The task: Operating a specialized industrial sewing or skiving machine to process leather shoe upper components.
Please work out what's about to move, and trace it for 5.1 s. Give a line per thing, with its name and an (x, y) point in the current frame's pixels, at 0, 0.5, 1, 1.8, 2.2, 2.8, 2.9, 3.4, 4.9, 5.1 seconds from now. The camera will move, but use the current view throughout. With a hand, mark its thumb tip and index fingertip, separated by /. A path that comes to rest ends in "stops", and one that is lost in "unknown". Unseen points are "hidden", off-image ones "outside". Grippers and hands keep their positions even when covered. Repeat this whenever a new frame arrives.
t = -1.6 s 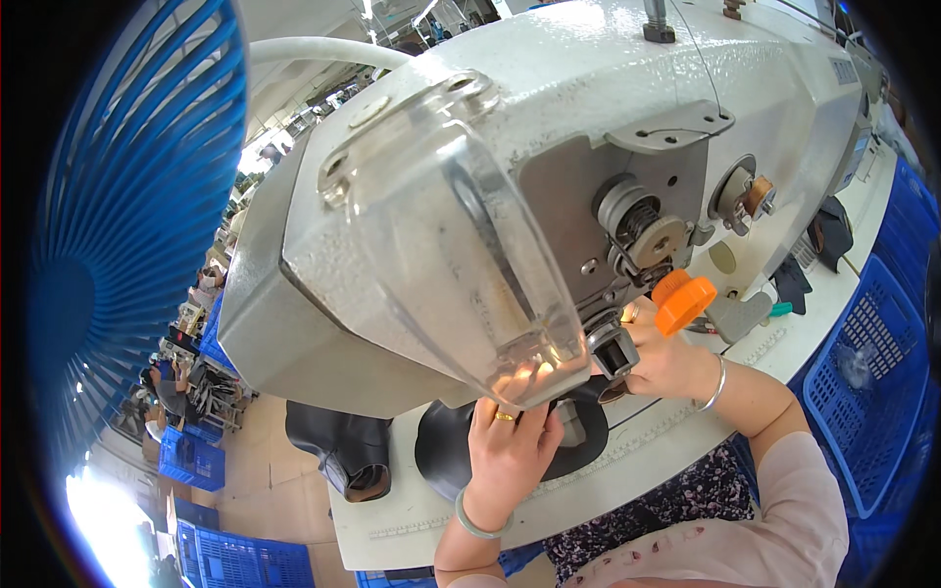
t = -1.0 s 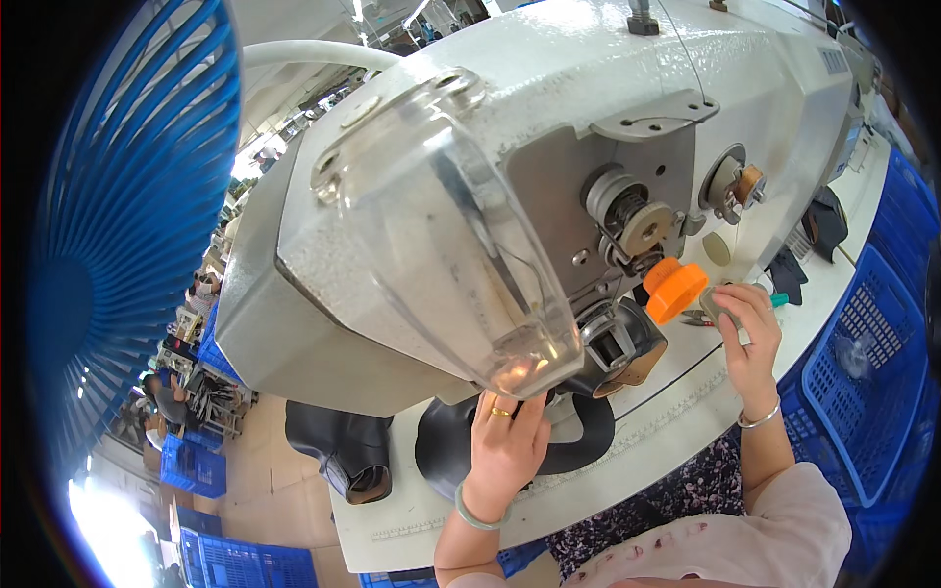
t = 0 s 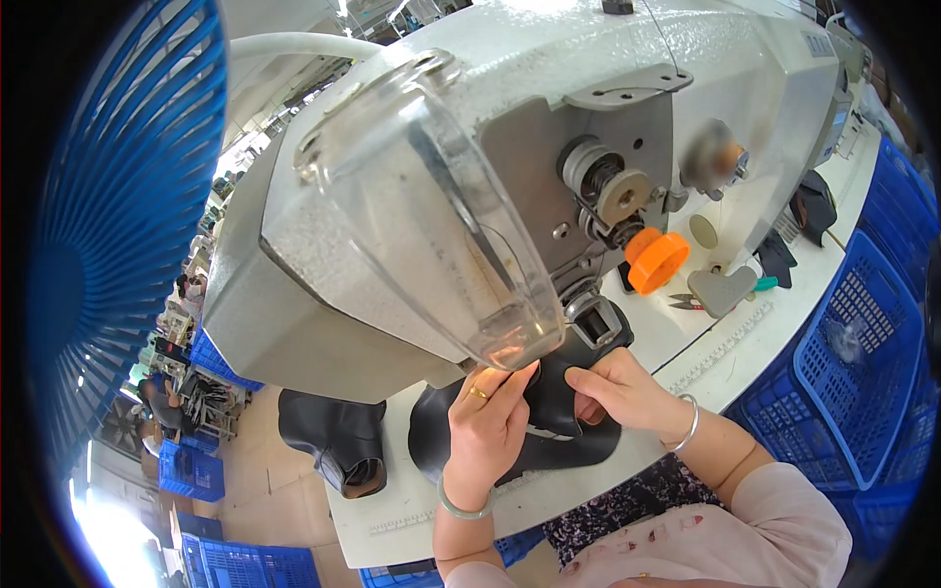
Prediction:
black leather shoe upper: (559, 397) (550, 398) (546, 410) (545, 394) (549, 401) (546, 386) (549, 389) (549, 386) (578, 389) (580, 387)
left hand: (513, 393)/(532, 364) (515, 387)/(530, 360) (516, 390)/(522, 364) (518, 382)/(526, 360) (518, 384)/(527, 361) (517, 376)/(524, 354) (516, 379)/(523, 357) (517, 378)/(525, 358) (544, 376)/(528, 352) (540, 384)/(526, 360)
right hand: (565, 374)/(578, 416) (558, 369)/(571, 410) (564, 365)/(584, 402) (558, 349)/(580, 391) (557, 346)/(581, 386) (553, 345)/(582, 362) (552, 346)/(586, 344) (556, 344)/(578, 318) (560, 330)/(562, 303) (559, 321)/(562, 304)

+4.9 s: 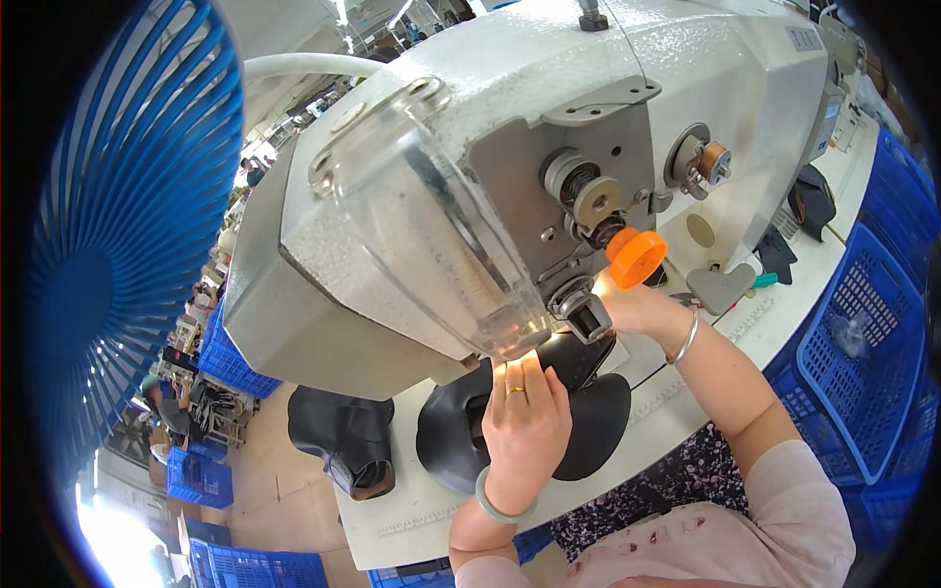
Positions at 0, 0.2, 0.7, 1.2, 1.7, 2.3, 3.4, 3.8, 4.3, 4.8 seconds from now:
black leather shoe upper: (579, 385) (581, 384) (574, 398) (570, 401) (569, 408) (585, 400) (589, 389) (590, 379) stops
left hand: (546, 373)/(530, 349) (542, 381)/(528, 357) (575, 399)/(565, 367) (586, 392)/(581, 359) (544, 419)/(551, 387) (569, 431)/(573, 415) (532, 406)/(541, 360) (528, 405)/(542, 358) (520, 402)/(536, 357) (543, 396)/(540, 362)
right hand: (561, 327)/(562, 302) (560, 320)/(562, 302) (597, 282)/(595, 280) (582, 332)/(582, 312) (579, 345)/(592, 330) (578, 337)/(583, 330) (577, 326)/(583, 325) (575, 309)/(592, 308) (573, 303)/(582, 298) (563, 297)/(566, 291)

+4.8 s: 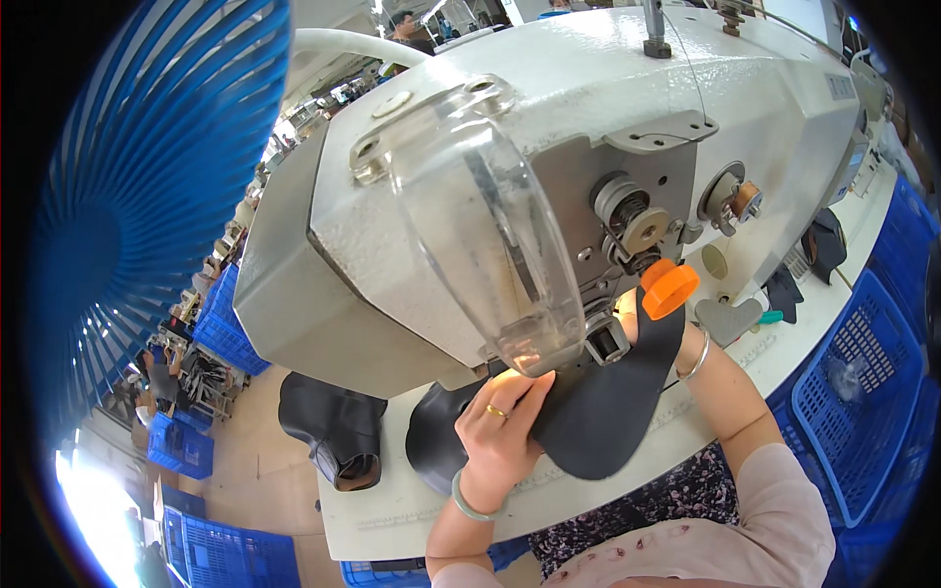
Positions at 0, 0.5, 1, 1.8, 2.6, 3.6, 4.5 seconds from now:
black leather shoe upper: (597, 394) (593, 403) (595, 398) (588, 401) (572, 407) (583, 397) (569, 403)
left hand: (544, 409)/(545, 375) (546, 414)/(548, 379) (539, 407)/(542, 375) (543, 418)/(542, 379) (521, 416)/(529, 375) (539, 418)/(548, 374) (531, 433)/(556, 378)
right hand: (574, 313)/(577, 307) (589, 319)/(582, 315) (590, 316)/(574, 303) (588, 315)/(581, 308) (592, 315)/(605, 322) (583, 327)/(596, 329) (584, 333)/(609, 340)

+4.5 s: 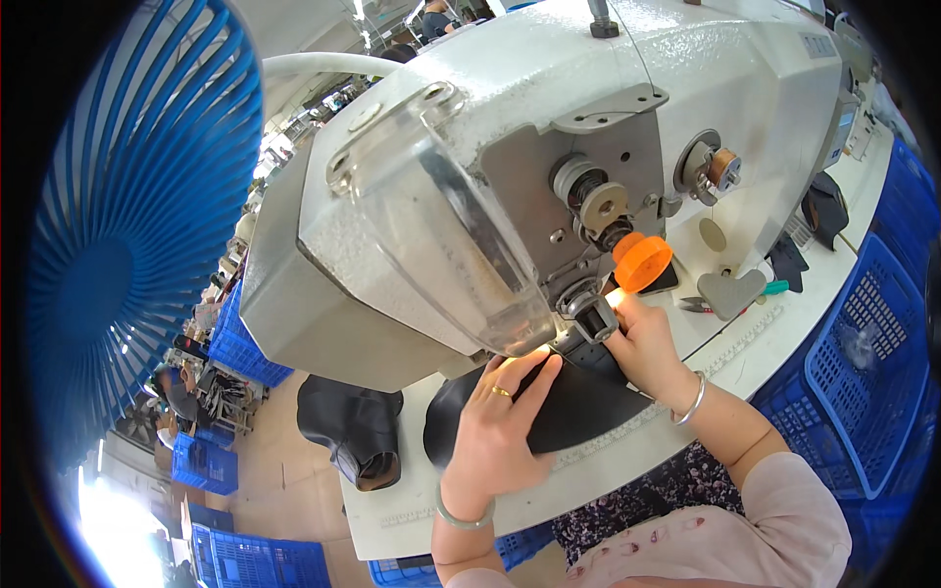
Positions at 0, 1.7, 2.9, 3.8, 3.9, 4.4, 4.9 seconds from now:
left hand: (541, 423)/(560, 366) (535, 404)/(547, 363) (518, 406)/(546, 359) (526, 414)/(549, 361) (523, 417)/(549, 367) (521, 417)/(551, 367) (515, 407)/(548, 361)
right hand: (586, 319)/(612, 325) (581, 318)/(598, 316) (579, 306)/(603, 311) (579, 302)/(604, 308) (579, 302)/(604, 310) (578, 305)/(599, 310) (578, 299)/(594, 299)

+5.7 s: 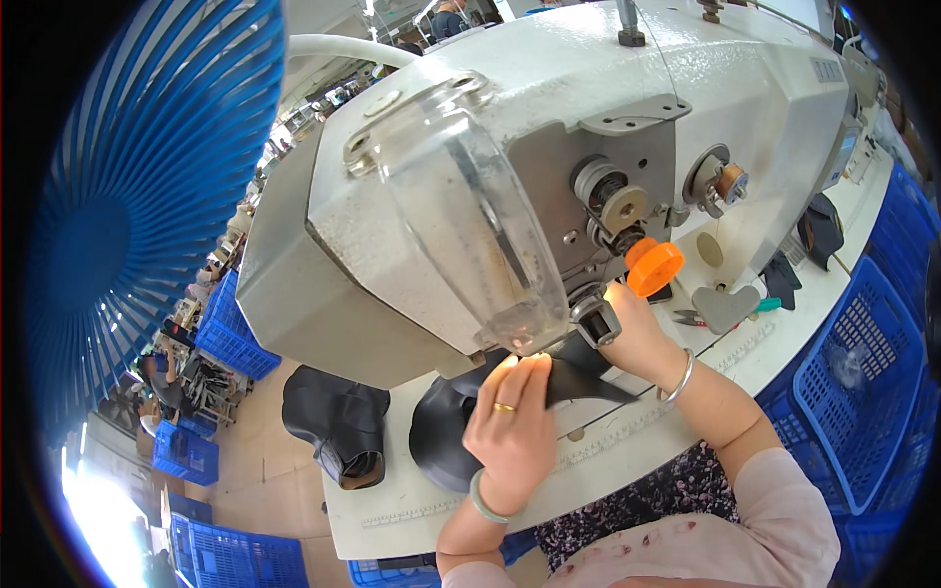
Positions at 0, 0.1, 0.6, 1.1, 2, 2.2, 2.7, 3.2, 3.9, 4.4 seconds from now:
left hand: (533, 399)/(538, 363) (523, 401)/(529, 366) (524, 407)/(541, 370) (520, 405)/(536, 362) (536, 403)/(547, 369) (535, 402)/(546, 367) (531, 386)/(545, 363) (516, 391)/(533, 361) (530, 394)/(535, 361) (517, 399)/(539, 366)
right hand: (577, 302)/(588, 298) (576, 301)/(586, 297) (573, 308)/(577, 293) (574, 304)/(581, 304) (572, 308)/(584, 300) (569, 309)/(582, 301) (572, 307)/(581, 298) (570, 308)/(575, 288) (578, 334)/(605, 334) (575, 346)/(606, 356)

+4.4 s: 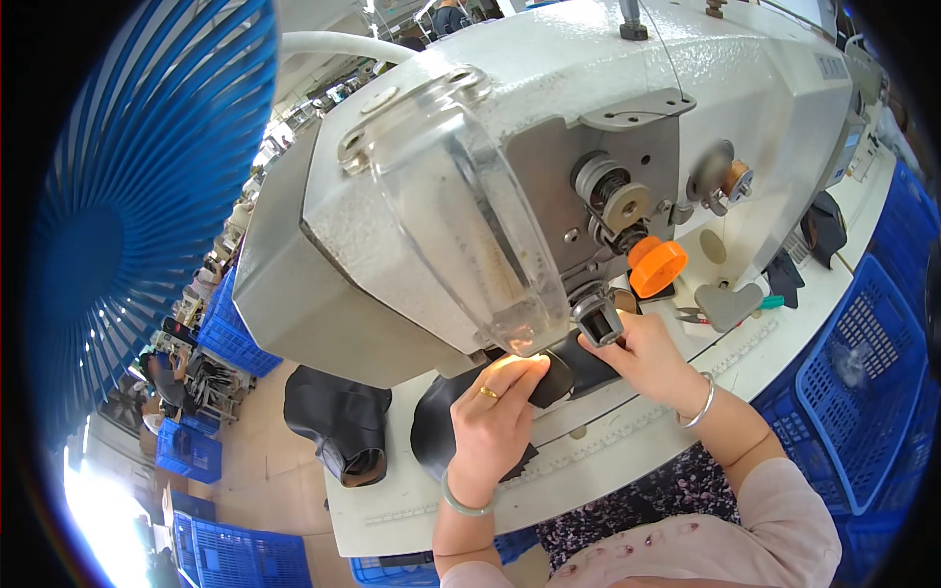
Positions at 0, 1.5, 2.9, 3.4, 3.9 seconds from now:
left hand: (521, 395)/(543, 361) (525, 380)/(538, 357) (517, 371)/(533, 354) stops
right hand: (580, 341)/(610, 352) (568, 353)/(592, 370) (563, 356)/(590, 337) (562, 340)/(587, 320) (564, 338)/(581, 303)

